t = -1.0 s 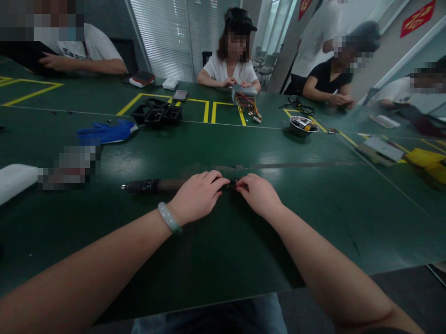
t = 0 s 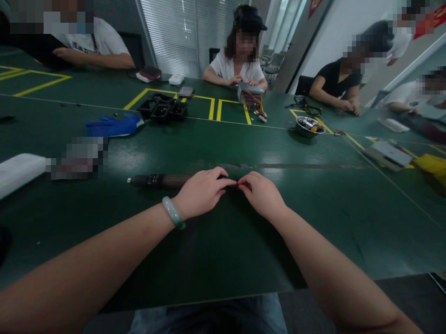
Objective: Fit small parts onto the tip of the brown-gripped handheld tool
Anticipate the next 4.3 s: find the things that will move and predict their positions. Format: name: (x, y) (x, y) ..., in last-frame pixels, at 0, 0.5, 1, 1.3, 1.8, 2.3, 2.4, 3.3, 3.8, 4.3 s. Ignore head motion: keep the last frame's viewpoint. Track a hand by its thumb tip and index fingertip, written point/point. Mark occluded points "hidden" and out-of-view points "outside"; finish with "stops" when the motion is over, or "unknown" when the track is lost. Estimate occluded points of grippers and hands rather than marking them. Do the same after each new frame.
right hand: (242, 186)/(239, 185) (241, 186)/(238, 186) (239, 186)/(238, 186) (239, 186)/(238, 186) (242, 193)/(242, 194) (241, 188)/(241, 188) (240, 187)/(240, 187) (240, 185)/(241, 186) (240, 183)/(237, 175) (239, 182)/(237, 181)

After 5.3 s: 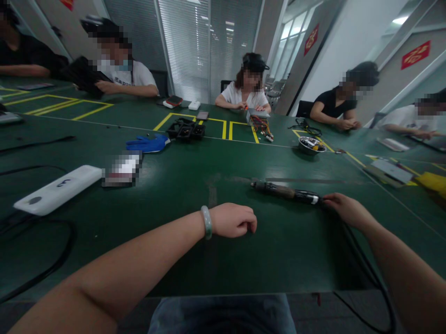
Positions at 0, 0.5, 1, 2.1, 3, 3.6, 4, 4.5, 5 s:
brown-gripped corded electric screwdriver: (286, 192) (331, 198) hidden (214, 188) (204, 193) (201, 194) (199, 193) stops
left hand: (246, 227)/(254, 232) (247, 228)/(254, 232) (248, 227)/(254, 232) (246, 206)/(251, 207) (237, 198)/(248, 189) (246, 203)/(245, 197) (245, 199)/(242, 194) (243, 198)/(242, 195) (241, 199)/(242, 196)
right hand: (326, 202)/(323, 200) (382, 227)/(380, 221) unknown

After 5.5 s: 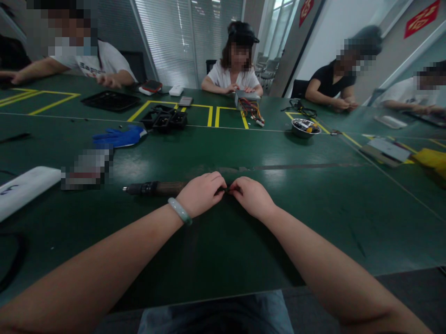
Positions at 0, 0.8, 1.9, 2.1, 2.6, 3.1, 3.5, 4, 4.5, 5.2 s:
brown-gripped corded electric screwdriver: (177, 189) (178, 188) (237, 177) (268, 174) (318, 177) (317, 177) (312, 173) (227, 170) (202, 177) (195, 181)
left hand: (222, 193)/(225, 189) (223, 192)/(224, 189) (229, 220)/(234, 219) (228, 220)/(233, 218) (228, 221)/(233, 218) (228, 220)/(233, 218) (229, 219)/(233, 217) (231, 221)/(236, 220) (230, 214)/(236, 213) (229, 188)/(226, 168)
right hand: (233, 192)/(232, 191) (232, 188)/(229, 179) (280, 176)/(279, 173) (307, 180)/(306, 179) (360, 199)/(362, 196) (359, 187)/(370, 182) (308, 168)/(312, 169) (224, 169)/(226, 163) (231, 169)/(236, 158) (258, 186)/(262, 182)

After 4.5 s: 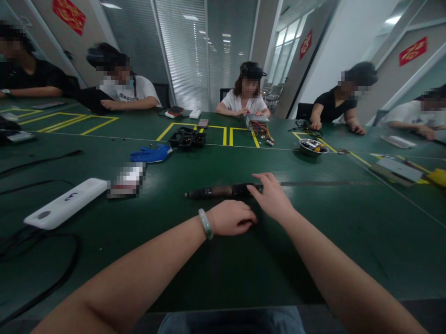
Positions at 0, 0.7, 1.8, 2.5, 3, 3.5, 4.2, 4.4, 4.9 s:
brown-gripped corded electric screwdriver: (222, 191) (215, 194) (206, 197) (204, 196) (207, 195) (204, 198) stops
left hand: (251, 225)/(256, 224) (249, 201)/(245, 183) (245, 198)/(252, 188) (243, 203)/(248, 194) (243, 202)/(252, 196) (247, 206)/(248, 204) stops
right hand: (251, 184)/(254, 175) (274, 201)/(277, 197) (263, 198)/(259, 195) (262, 202)/(259, 203) (260, 200)/(259, 201) (258, 206)/(257, 206) (257, 201)/(256, 202) (257, 203)/(255, 203) (256, 204)/(255, 205)

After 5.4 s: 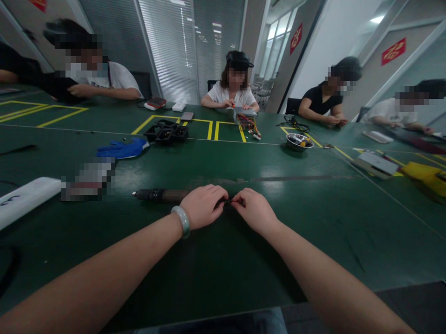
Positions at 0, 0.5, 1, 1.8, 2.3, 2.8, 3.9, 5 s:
left hand: (223, 204)/(226, 201) (224, 205)/(225, 201) (224, 204)/(226, 202) (226, 204)/(226, 201) (227, 204)/(226, 202) (227, 204)/(226, 202) (226, 209)/(227, 199) (226, 239)/(229, 235)
right hand: (235, 203)/(235, 204) (235, 204)/(234, 205) (234, 203)/(234, 204) (234, 203)/(234, 204) (234, 201)/(233, 202) (233, 202)/(233, 189) (231, 199)/(228, 199) unknown

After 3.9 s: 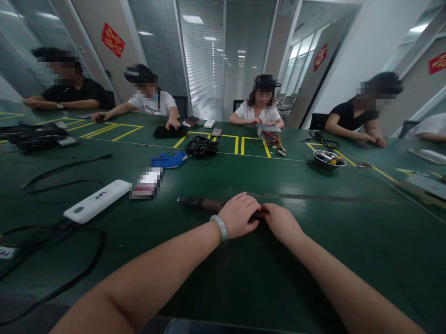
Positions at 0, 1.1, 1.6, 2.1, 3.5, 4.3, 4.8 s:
brown-gripped corded electric screwdriver: (218, 206) hidden (365, 220) (343, 209) (232, 208) (240, 210) (236, 210)
left hand: (260, 222)/(260, 212) (260, 251)/(262, 247) (261, 251)/(263, 248) (262, 251)/(263, 246) (260, 219)/(260, 204) (265, 224)/(266, 215) (258, 216)/(260, 210)

